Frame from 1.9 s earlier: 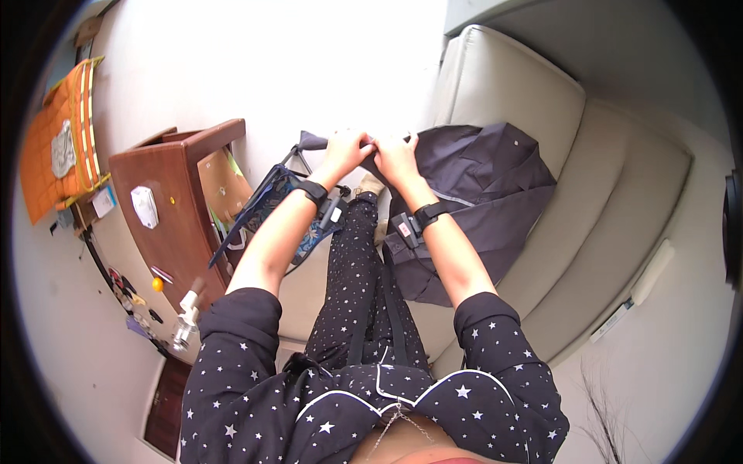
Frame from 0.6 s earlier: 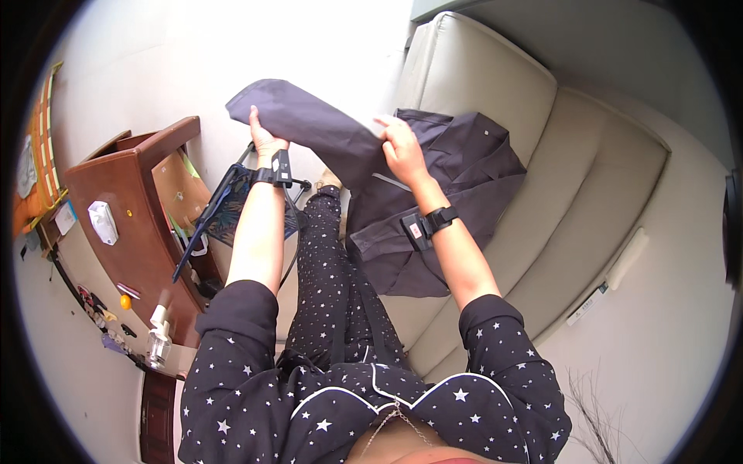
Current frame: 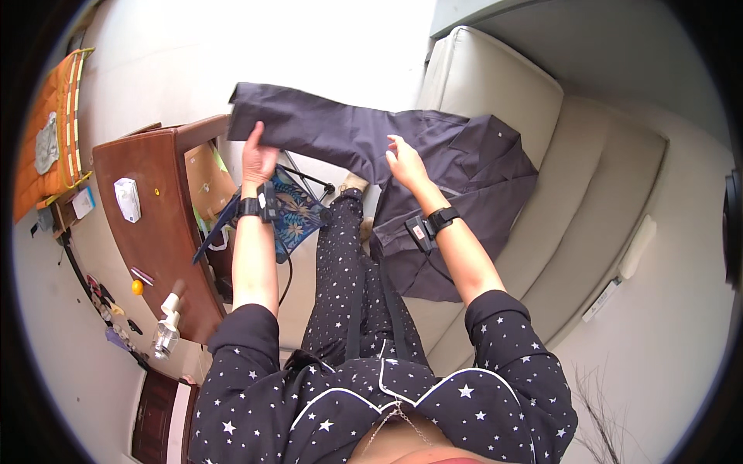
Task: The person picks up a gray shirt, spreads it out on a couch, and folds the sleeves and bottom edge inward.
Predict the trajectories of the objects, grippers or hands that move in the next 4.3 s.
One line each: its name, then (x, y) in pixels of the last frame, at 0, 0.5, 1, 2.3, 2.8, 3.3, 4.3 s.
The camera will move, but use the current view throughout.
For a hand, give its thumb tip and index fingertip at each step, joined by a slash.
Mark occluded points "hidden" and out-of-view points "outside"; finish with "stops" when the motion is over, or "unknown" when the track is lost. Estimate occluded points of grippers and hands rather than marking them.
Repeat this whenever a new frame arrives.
gray collared shirt: (450, 191) (480, 231) (495, 242) (477, 179) (471, 177) (467, 184) (450, 201)
left hand: (270, 123)/(275, 111) (446, 274)/(481, 273) (467, 310)/(487, 310) (455, 105)/(453, 100) (442, 103)/(439, 98) (435, 99)/(437, 88) (405, 174)/(395, 169)
right hand: (388, 151)/(391, 137) (509, 247)/(478, 235) (492, 300)/(490, 288) (476, 195)/(479, 194) (473, 189)/(476, 192) (471, 217)/(478, 214) (465, 245)/(472, 243)

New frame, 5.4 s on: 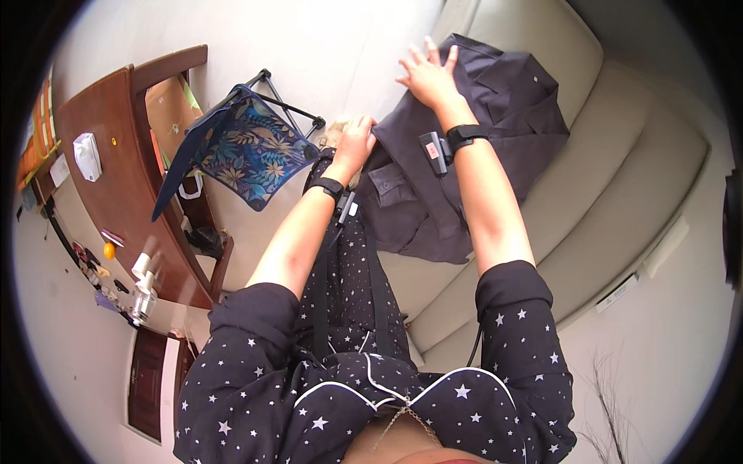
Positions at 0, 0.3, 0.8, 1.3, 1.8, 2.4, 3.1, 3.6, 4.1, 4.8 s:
gray collared shirt: (464, 157) (455, 139) (465, 145) (471, 149) (491, 165) (493, 174) (499, 178) (500, 170) (497, 164) (500, 171)
left hand: (372, 133)/(373, 120) (372, 122)/(375, 116) (377, 111)/(384, 110) (403, 110)/(391, 101) (487, 200)/(492, 199) (488, 206)/(490, 198) (489, 208)/(488, 201) (489, 202)/(485, 197) stops
right hand: (401, 77)/(405, 59) (422, 45)/(432, 21) (458, 60)/(477, 39) (498, 206)/(502, 207) (481, 217)/(481, 216) (482, 206)/(482, 205) (486, 208)/(484, 205) (487, 204)/(481, 202) (487, 198)/(484, 198) (492, 212)/(490, 215)

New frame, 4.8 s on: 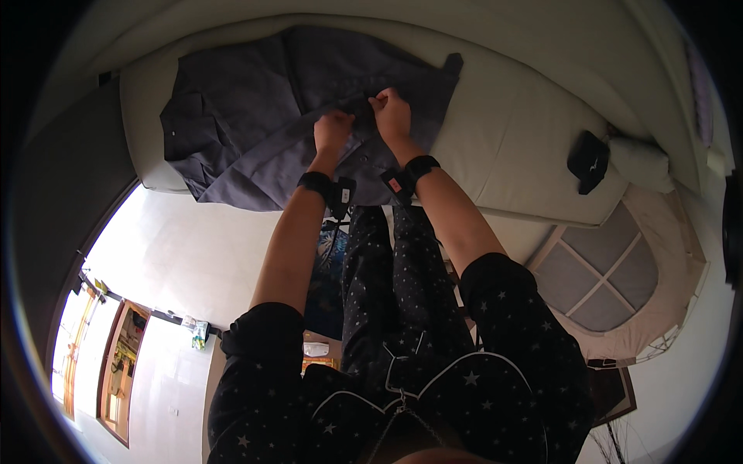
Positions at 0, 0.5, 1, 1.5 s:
gray collared shirt: (304, 111) (303, 120) (303, 132) (334, 130)
left hand: (353, 121)/(349, 122) (359, 152)/(358, 128) (297, 199)/(279, 197) (357, 210)/(363, 204)
right hand: (370, 100)/(378, 97) (377, 114)/(384, 113) (413, 135)/(415, 126) (458, 87)/(479, 73)

